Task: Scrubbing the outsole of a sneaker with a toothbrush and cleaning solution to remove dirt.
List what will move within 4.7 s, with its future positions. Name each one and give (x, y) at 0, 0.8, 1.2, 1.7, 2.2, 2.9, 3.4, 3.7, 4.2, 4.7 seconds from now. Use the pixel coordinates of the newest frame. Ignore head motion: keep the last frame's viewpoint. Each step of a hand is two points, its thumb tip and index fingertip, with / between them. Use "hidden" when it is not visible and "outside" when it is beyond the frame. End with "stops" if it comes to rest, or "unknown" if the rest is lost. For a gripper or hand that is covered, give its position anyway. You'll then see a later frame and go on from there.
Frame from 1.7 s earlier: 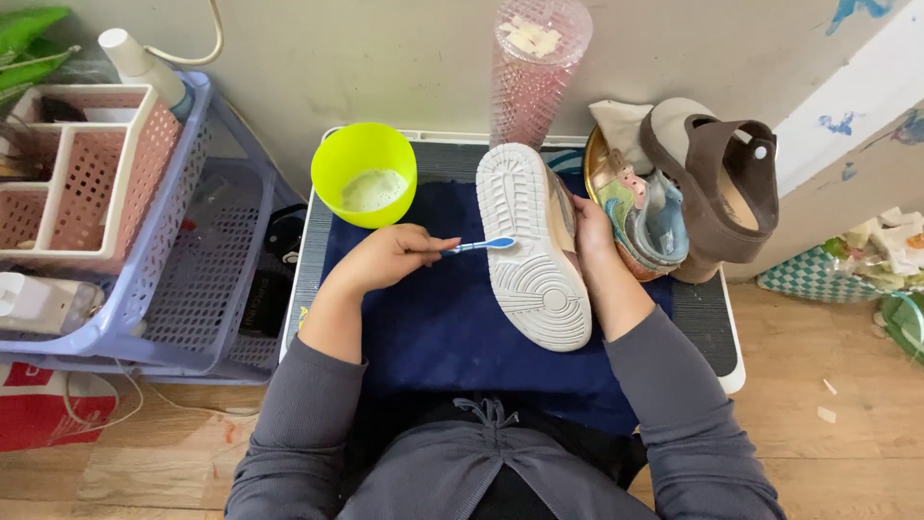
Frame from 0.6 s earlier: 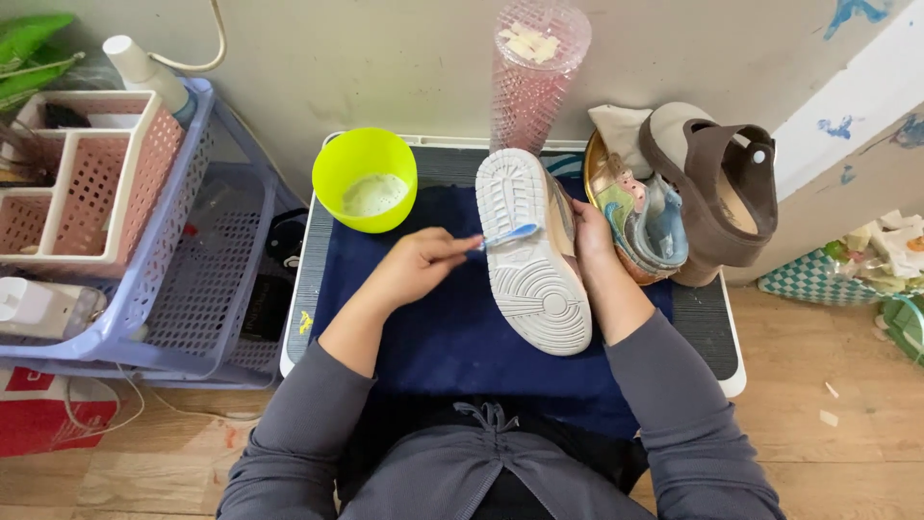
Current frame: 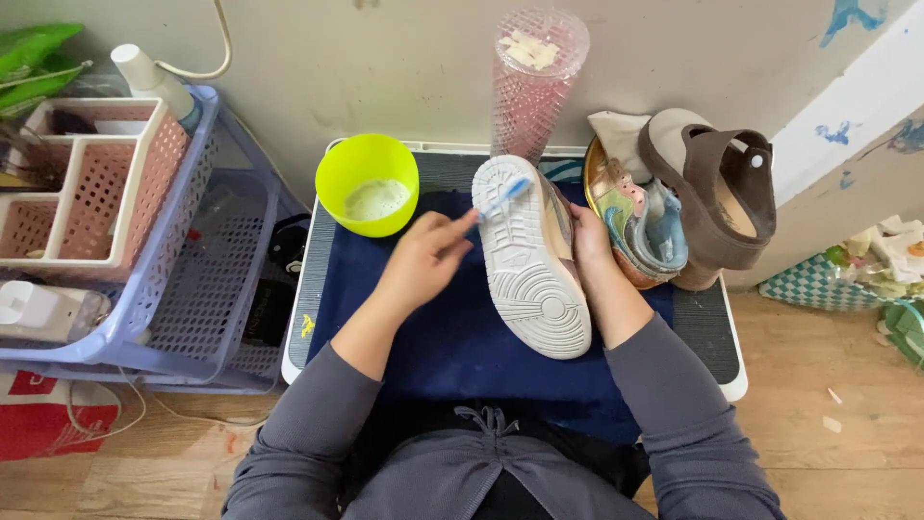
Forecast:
blue and white toothbrush: (488, 209) (483, 180) (480, 175) (499, 195) (497, 204) (504, 249) (480, 198) (470, 188) (470, 185) (485, 199)
left hand: (463, 240)/(474, 211) (463, 215)/(472, 187) (457, 217)/(470, 189) (468, 229)/(485, 203) (463, 233)/(483, 212) (468, 254)/(487, 245) (454, 229)/(467, 203) (448, 218)/(458, 194) (449, 217)/(458, 191) (459, 229)/(474, 206)

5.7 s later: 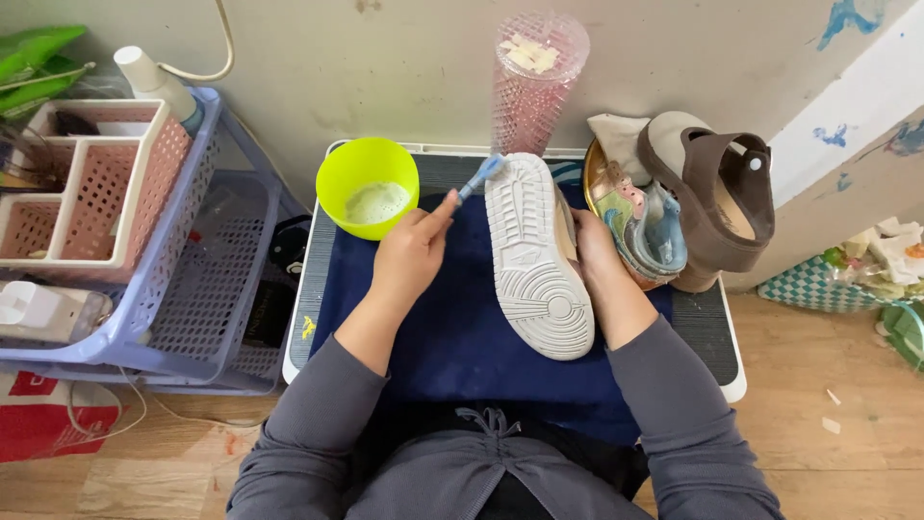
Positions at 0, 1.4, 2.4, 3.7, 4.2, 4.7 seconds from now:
blue and white toothbrush: (468, 189) (462, 195) (474, 233) (460, 215) (488, 242) (476, 202)
left hand: (446, 223)/(456, 197) (441, 224)/(449, 199) (447, 253)/(459, 236) (441, 242)/(449, 221) (459, 258)/(473, 240) (458, 237)/(466, 211)

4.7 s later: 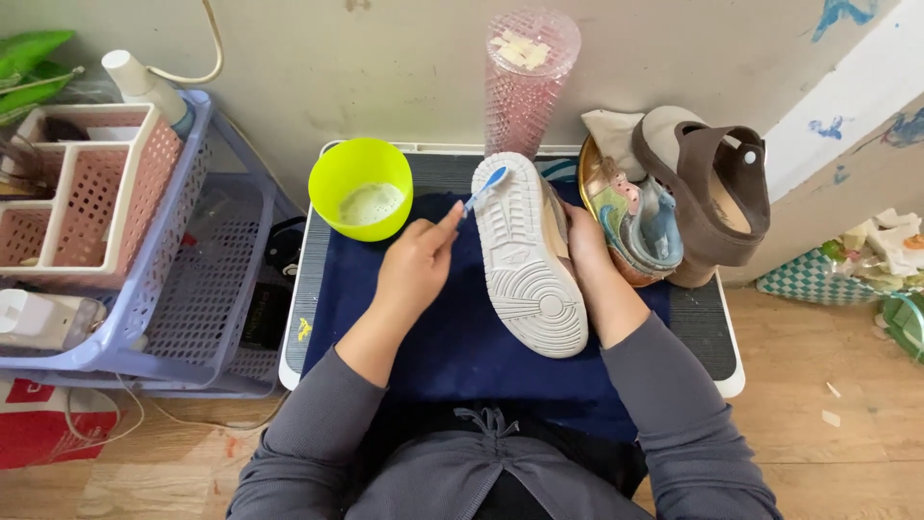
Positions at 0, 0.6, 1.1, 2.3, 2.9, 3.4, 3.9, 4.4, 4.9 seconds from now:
blue and white toothbrush: (471, 199) (471, 199) (474, 204) (488, 242) (488, 245) (501, 251) (469, 222) (481, 225) (468, 204)
left hand: (453, 236)/(461, 209) (446, 232)/(459, 207) (445, 241)/(463, 215) (456, 259)/(474, 243) (454, 261)/(473, 248) (467, 266)/(489, 253) (434, 241)/(455, 224) (448, 250)/(467, 228) (444, 236)/(455, 211)

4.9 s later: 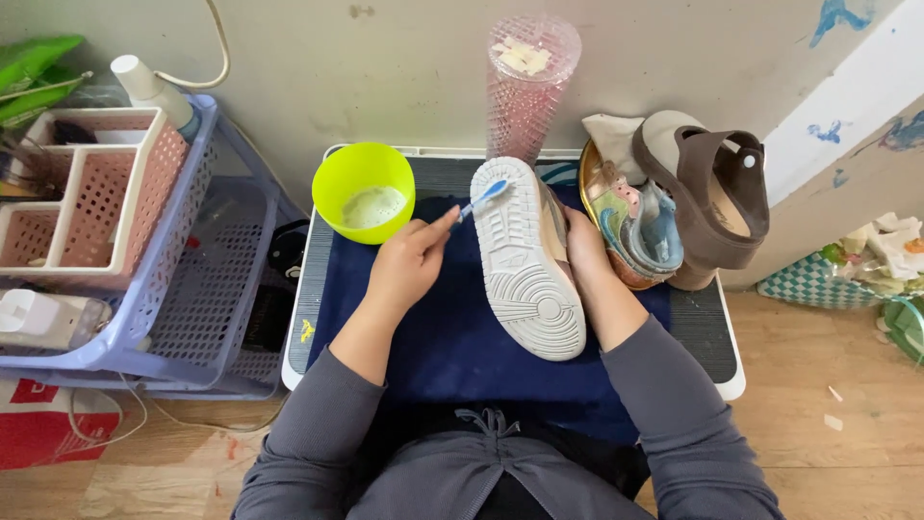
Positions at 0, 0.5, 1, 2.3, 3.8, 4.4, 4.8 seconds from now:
blue and white toothbrush: (469, 207) (466, 187) (500, 213) (473, 239) (503, 268) (501, 249) (500, 243)
left hand: (445, 238)/(457, 213) (445, 224)/(455, 197) (469, 242)/(485, 219) (442, 257)/(458, 242) (468, 280)/(488, 267) (467, 273)/(488, 258) (460, 267)/(488, 247)

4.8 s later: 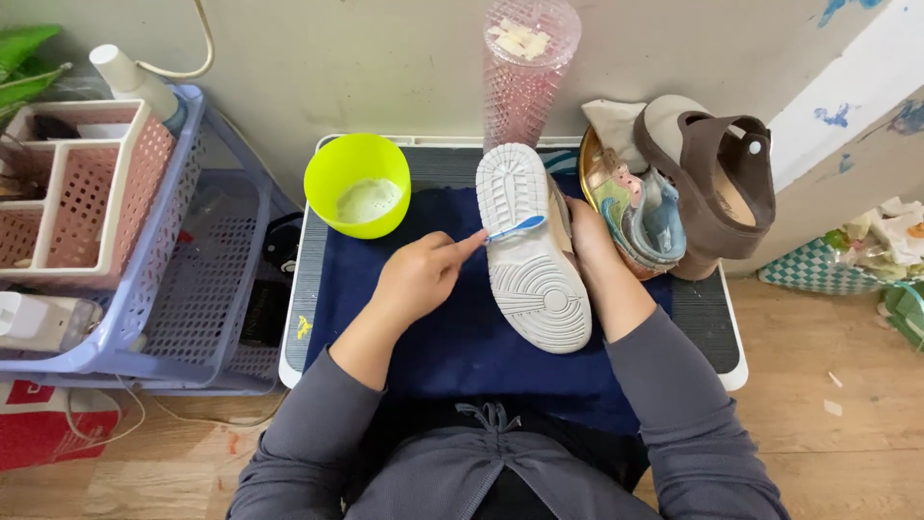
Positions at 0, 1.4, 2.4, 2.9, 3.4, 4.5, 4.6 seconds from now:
blue and white toothbrush: (498, 235) (462, 271) (473, 274) (482, 301) (482, 295) (446, 239) (373, 194)
left hand: (457, 261)/(485, 239) (428, 282)/(449, 267) (444, 282)/(460, 271) (452, 303)/(470, 294) (452, 298)/(470, 289) (416, 268)/(432, 244) (345, 224)/(357, 201)

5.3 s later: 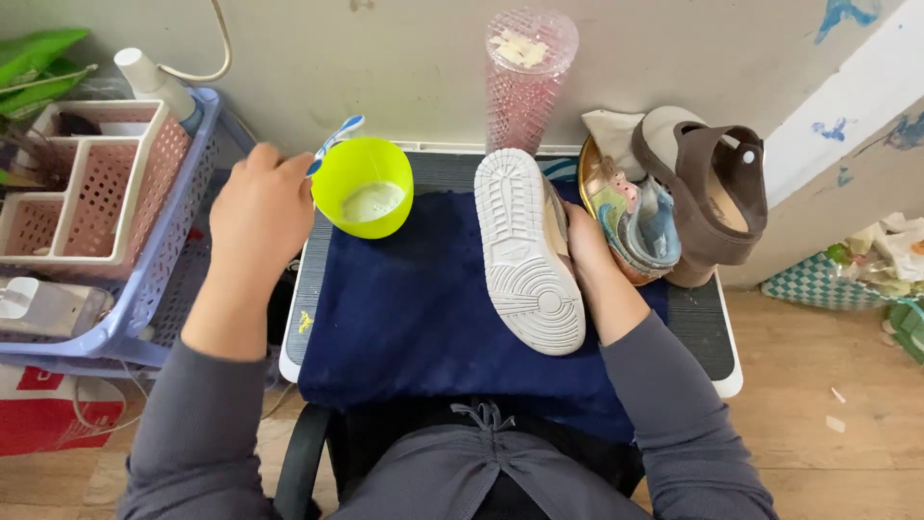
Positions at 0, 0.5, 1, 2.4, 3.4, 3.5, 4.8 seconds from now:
blue and white toothbrush: (322, 155) (477, 298) (515, 308) (493, 306) (486, 296) (491, 296) (530, 328)
left hand: (306, 184)/(306, 163) (440, 321)/(458, 299) (472, 338)/(502, 314) (450, 340)/(480, 316) (445, 325)/(472, 302) (452, 329)/(479, 305) (488, 353)/(517, 333)

